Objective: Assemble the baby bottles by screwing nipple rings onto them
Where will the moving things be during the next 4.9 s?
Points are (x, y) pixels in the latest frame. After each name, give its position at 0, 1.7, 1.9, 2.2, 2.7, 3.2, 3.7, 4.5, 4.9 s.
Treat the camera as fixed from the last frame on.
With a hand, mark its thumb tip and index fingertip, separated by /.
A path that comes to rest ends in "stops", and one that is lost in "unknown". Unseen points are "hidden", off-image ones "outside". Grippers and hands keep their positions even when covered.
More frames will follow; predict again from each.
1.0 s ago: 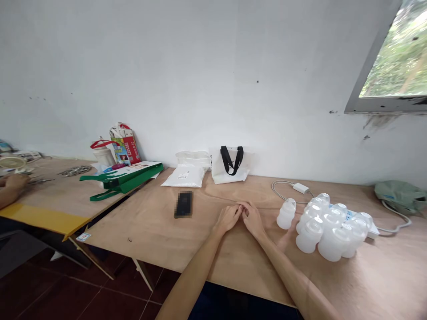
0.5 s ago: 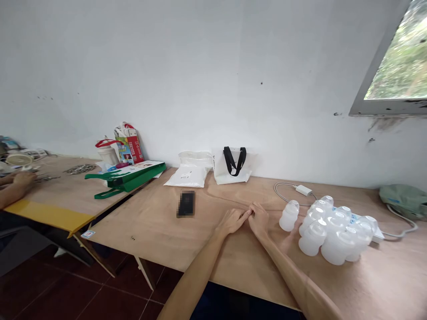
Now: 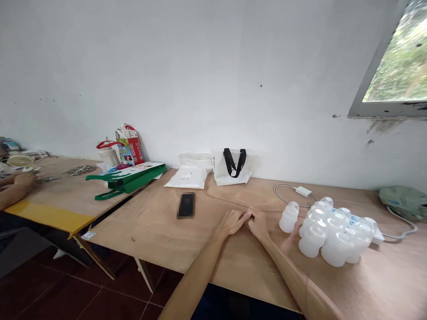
translucent baby bottle: (289, 219) (289, 219) (288, 217) (287, 214) (258, 214) (232, 215) (232, 212) (221, 205) (226, 206)
clear dome bottle cap: (293, 208) (293, 208) (292, 207) (290, 207) (265, 212) (241, 216) (240, 214) (246, 209) (252, 211)
left hand: (251, 213)/(246, 225) (277, 231)/(268, 211) (295, 233)/(281, 206) (292, 224)/(286, 212) unknown

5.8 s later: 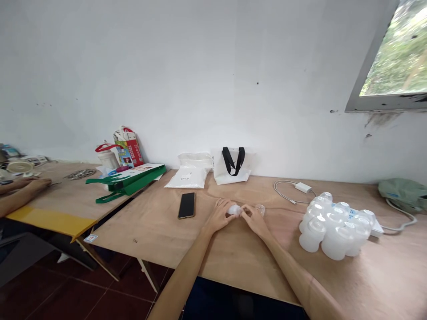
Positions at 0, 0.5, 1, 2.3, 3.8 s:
translucent baby bottle: (234, 210) (221, 197) (223, 193) stops
translucent baby bottle: (312, 235) (312, 235) (312, 235) (312, 235) (247, 201)
clear dome bottle cap: (260, 210) (260, 210) (260, 210) (247, 206) hidden
clear silicone nipple: (237, 208) (238, 210) (237, 210) (216, 205) (212, 205)
left hand: (238, 215)/(237, 207) (225, 202)/(222, 196) (225, 199)/(221, 194) (218, 208)/(218, 207) (249, 191)/(246, 187)
right hand: (241, 209)/(239, 214) (238, 214)/(236, 211) (241, 213)/(236, 205) (249, 207)/(245, 201) (244, 202)/(243, 199)

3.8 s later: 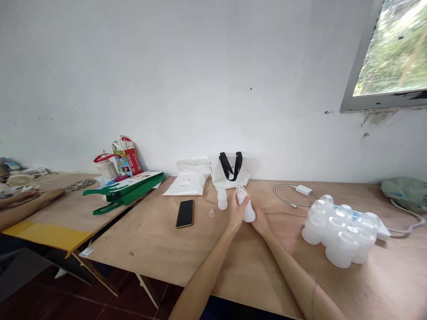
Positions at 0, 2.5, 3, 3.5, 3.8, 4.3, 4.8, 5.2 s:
translucent baby bottle: (222, 200) (222, 200) (222, 200) (222, 200) (223, 200) (233, 207) (234, 220) (229, 216)
translucent baby bottle: (246, 207) (245, 209) (240, 215) (256, 206) (262, 204) stops
white screw ring: hidden hidden hidden hidden hidden (233, 201) (239, 218) (236, 215)
clear silicone nipple: hidden hidden (233, 207) (256, 198) (263, 195) stops
left hand: (248, 197)/(245, 193) (222, 191)/(220, 191) (213, 186)/(217, 188) unknown
right hand: (244, 208)/(243, 205) (240, 214)/(243, 213) (238, 216)/(242, 214) (251, 206)/(256, 197) (255, 203)/(263, 194) (244, 211)/(243, 203) (237, 217)/(238, 217) (236, 223)/(232, 214)

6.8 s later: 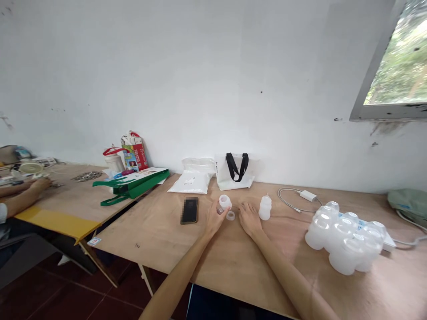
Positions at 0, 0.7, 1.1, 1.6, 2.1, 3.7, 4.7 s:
translucent baby bottle: (224, 204) (229, 193) stops
translucent baby bottle: (265, 208) (267, 207) (266, 206) (265, 206) (270, 205) (251, 220) (252, 219)
clear dome bottle cap: (240, 205) (240, 205) (240, 205) (250, 211) (254, 213) stops
clear silicone nipple: (268, 196) (268, 196) (268, 195) (267, 195) (271, 195) (244, 214) hidden
left hand: (228, 207)/(222, 199) (231, 196)/(225, 188) (236, 199)/(235, 192) (253, 208)/(250, 203) (261, 216)/(252, 196) (246, 213)/(247, 215) (220, 204)/(219, 206)
right hand: (242, 212)/(237, 209) (265, 207)/(277, 197) (261, 207)/(267, 201) (261, 207)/(264, 202) (265, 209)/(270, 201) (248, 222)/(248, 215) (246, 217)/(247, 214)

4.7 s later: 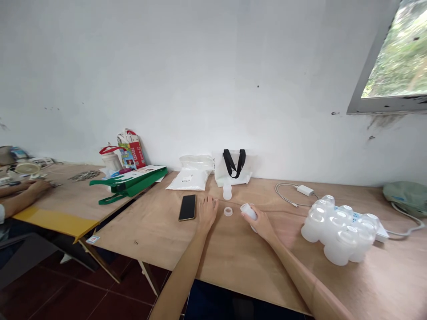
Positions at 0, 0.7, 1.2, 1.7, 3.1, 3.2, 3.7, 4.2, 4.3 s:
translucent baby bottle: (250, 214) (249, 214) (250, 214) (250, 215) (241, 222) (240, 223) (242, 219) (244, 216) (245, 216)
white screw ring: (246, 209) (245, 208) (246, 209) (246, 208) (236, 220) (235, 219) (226, 241) (225, 219) (225, 212)
left hand: (217, 201)/(216, 202) (215, 204)/(215, 204) (214, 206)/(213, 207) (213, 205)/(212, 202) (236, 223)/(242, 215) (235, 220)/(238, 216) (229, 218)/(230, 223) (230, 220)/(230, 217) (228, 212)/(230, 211)
right hand: (243, 213)/(244, 210) (243, 213)/(245, 209) (244, 212)/(245, 210) (243, 213)/(245, 209) (237, 225)/(239, 219) (236, 225)/(239, 220) (238, 221)/(240, 216) stops

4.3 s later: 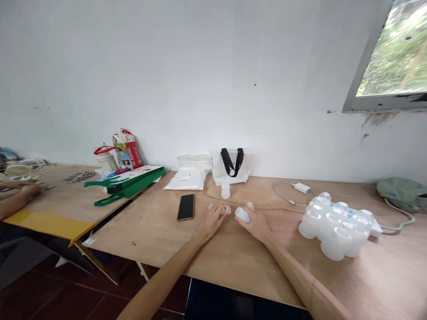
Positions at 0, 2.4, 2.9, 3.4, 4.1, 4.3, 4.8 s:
translucent baby bottle: (243, 215) (237, 189) stops
translucent baby bottle: (310, 222) (312, 220) (284, 206) (235, 209) (248, 221) (243, 217) (243, 215)
left hand: (226, 211)/(228, 210) (324, 227)/(310, 207) (281, 200)/(269, 191) (234, 199)/(226, 199) (241, 208)/(237, 213) (239, 206)/(232, 213) (239, 208)/(236, 211)
right hand: (237, 218)/(239, 212) (255, 196)/(252, 199) unknown

